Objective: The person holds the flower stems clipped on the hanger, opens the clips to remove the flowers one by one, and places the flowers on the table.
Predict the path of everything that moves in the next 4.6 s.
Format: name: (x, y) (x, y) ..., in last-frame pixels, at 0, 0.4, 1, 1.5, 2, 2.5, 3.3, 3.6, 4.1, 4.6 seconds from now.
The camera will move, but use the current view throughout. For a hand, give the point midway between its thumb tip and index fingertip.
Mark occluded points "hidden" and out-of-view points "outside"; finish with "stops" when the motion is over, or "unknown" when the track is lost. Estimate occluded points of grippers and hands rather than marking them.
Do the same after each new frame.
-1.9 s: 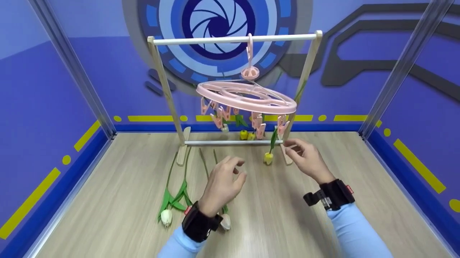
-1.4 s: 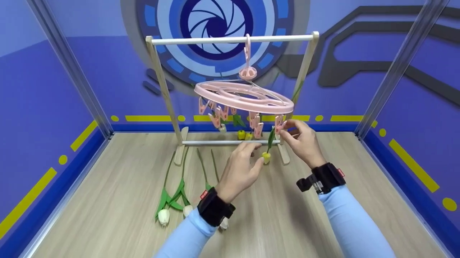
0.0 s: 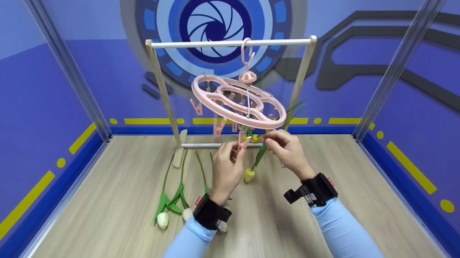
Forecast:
pale yellow tulip: (262, 152) (261, 152) (255, 155) (252, 161) (245, 167) stops
left hand: (245, 150) (235, 150) (224, 146) (233, 156) (249, 173) stops
right hand: (267, 142) (278, 143) (258, 146) (254, 145) (248, 149) (250, 147) (254, 145) (255, 146) stops

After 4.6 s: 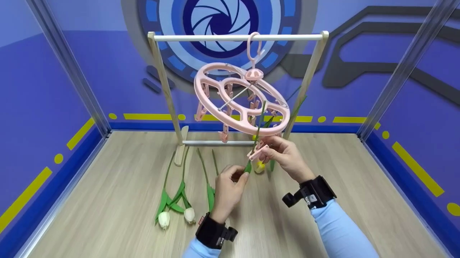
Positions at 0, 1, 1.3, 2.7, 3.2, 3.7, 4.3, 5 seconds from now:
pale yellow tulip: (249, 166) (249, 166) (249, 166) (249, 167) (249, 167) (250, 168) (251, 168) (257, 172)
left hand: (251, 174) (251, 174) (251, 174) (250, 174) (250, 175) (251, 175) (253, 176) (258, 180)
right hand: (263, 148) (264, 151) (264, 151) (267, 150) (268, 150) (270, 145) (276, 143) (286, 154)

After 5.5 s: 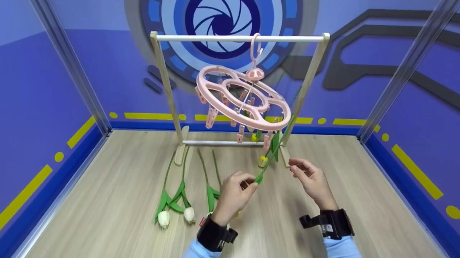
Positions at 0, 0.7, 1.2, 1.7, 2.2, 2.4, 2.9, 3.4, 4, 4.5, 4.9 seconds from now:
pale yellow tulip: (260, 176) (270, 175) (261, 175) (249, 180) (244, 183) (244, 184) (245, 184) (246, 185) (260, 205) stops
left hand: (260, 185) (264, 191) (259, 192) (247, 191) (239, 192) (238, 192) (237, 193) (235, 194) (239, 192) (251, 189) (257, 181)
right hand: (292, 166) (291, 171) (288, 172) (283, 174) (282, 176) (280, 177) (273, 182) (271, 186) (272, 186) (280, 178) (291, 156)

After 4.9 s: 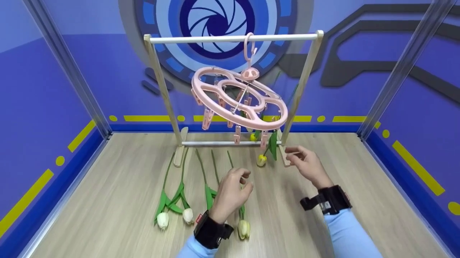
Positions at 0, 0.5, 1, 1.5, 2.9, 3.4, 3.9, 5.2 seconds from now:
bright yellow tulip: (272, 144) (272, 144) (272, 144) (272, 144) (267, 156) (265, 157) (260, 162) (255, 163)
left hand: (254, 181) (262, 160) (265, 140) (271, 143) (239, 151) (234, 154) (241, 164) (257, 169)
right hand: (289, 155) (290, 134) (288, 126) (285, 126) (269, 144) (268, 148) (266, 149) (265, 152)

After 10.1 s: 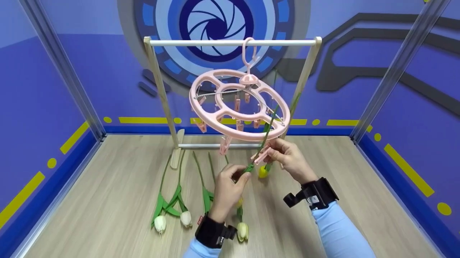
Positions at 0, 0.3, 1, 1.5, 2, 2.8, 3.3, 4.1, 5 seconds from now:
bright yellow tulip: (249, 168) (249, 167) (249, 167) (249, 168) (250, 169) (251, 170) (258, 174) (268, 182) (271, 191)
left hand: (252, 173) (251, 173) (251, 173) (251, 174) (252, 174) (254, 175) (260, 180) (271, 188) (274, 197)
right hand: (267, 152) (267, 152) (267, 152) (269, 151) (272, 146) (278, 147) (289, 152) (299, 164) (297, 170)

